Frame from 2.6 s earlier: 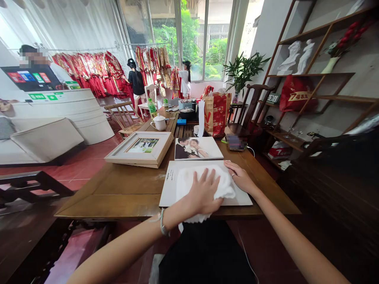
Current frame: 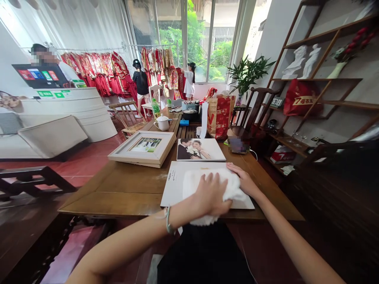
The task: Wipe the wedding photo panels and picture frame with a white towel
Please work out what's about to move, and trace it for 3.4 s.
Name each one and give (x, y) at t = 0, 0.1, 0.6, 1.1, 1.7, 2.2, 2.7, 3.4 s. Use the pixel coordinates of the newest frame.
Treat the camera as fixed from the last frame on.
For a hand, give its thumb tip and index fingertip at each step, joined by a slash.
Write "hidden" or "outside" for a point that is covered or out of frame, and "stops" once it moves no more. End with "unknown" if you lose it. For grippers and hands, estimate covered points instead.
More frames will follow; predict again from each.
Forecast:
white towel: (210, 191) (205, 174) (188, 184) (183, 171) (195, 190) (175, 184) (118, 194) (119, 197)
left hand: (231, 202)/(226, 183) (223, 182)/(220, 171) (198, 204)/(206, 182) (194, 185)/(195, 169) (209, 208)/(217, 185) (180, 200)/(191, 185) (125, 216)/(143, 186) (165, 189)/(160, 181)
right hand: (230, 173)/(224, 166) (231, 173)/(224, 166) (231, 173)/(224, 166) (231, 173)/(224, 166) (231, 173)/(223, 166) (231, 173)/(224, 166) (227, 186)/(223, 176) (221, 201)/(223, 181)

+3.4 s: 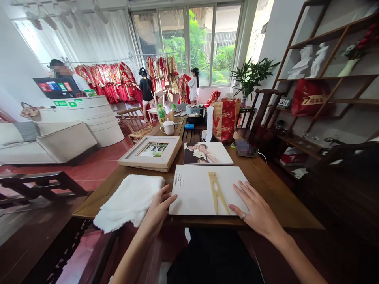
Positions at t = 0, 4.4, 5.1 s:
photo panel with white back and stand: (210, 189) hidden (212, 158)

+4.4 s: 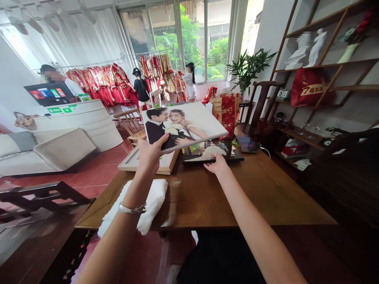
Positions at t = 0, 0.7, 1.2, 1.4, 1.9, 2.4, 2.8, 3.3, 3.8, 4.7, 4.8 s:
wooden frame with garden wedding photo: (142, 159) (142, 159) (142, 159) (142, 159) (142, 159) (142, 159) (142, 159) (142, 159) (152, 152) (148, 146) (150, 143)

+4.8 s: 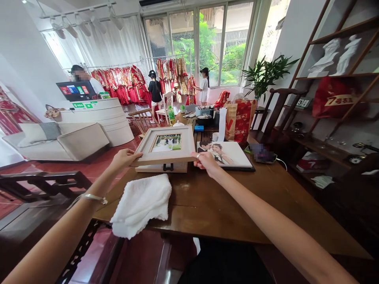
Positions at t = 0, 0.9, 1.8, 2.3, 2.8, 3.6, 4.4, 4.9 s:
white towel: (143, 203) (143, 203) (143, 203) (143, 203) (146, 197) (194, 164) (224, 235) (213, 185)
wooden frame with garden wedding photo: (166, 144) (238, 209) (237, 200) (239, 200) stops
left hand: (144, 154)/(138, 157) (206, 232)/(202, 217) (204, 218)/(196, 201) (205, 220)/(197, 203) (149, 217)/(151, 190) (193, 185)/(199, 161) (220, 269)/(237, 218) (220, 199)/(223, 174)
right hand: (190, 153)/(195, 160) (307, 263)/outside (262, 195)/(261, 179) (265, 196)/(254, 187) stops

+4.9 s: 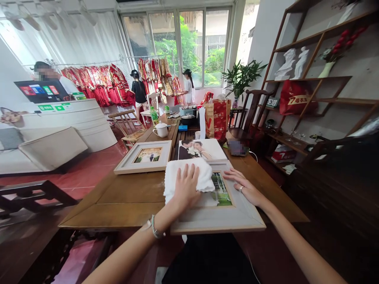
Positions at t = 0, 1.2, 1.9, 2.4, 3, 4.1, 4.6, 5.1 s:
white towel: (189, 180) (197, 223) (209, 202) (210, 177) (229, 222) (231, 237) (205, 185) (198, 205)
left hand: (196, 192)/(199, 168) (206, 261)/(209, 209) (224, 223)/(225, 192) (225, 185)/(221, 162) (250, 258)/(249, 212) (250, 279)/(257, 227) (223, 201)/(223, 178) (213, 222)/(220, 195)

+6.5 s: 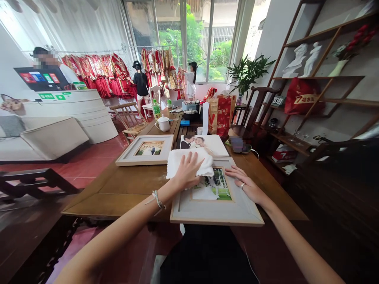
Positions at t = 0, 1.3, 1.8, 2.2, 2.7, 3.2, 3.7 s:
white towel: (189, 164) (202, 222) (199, 169) (198, 214) (201, 168) (205, 190) (218, 163)
left hand: (198, 176)/(203, 160) (209, 263)/(226, 212) (209, 183)/(213, 164) (211, 252)/(218, 208) (212, 182)/(215, 163) (220, 215)/(223, 184) (232, 170)/(232, 160)

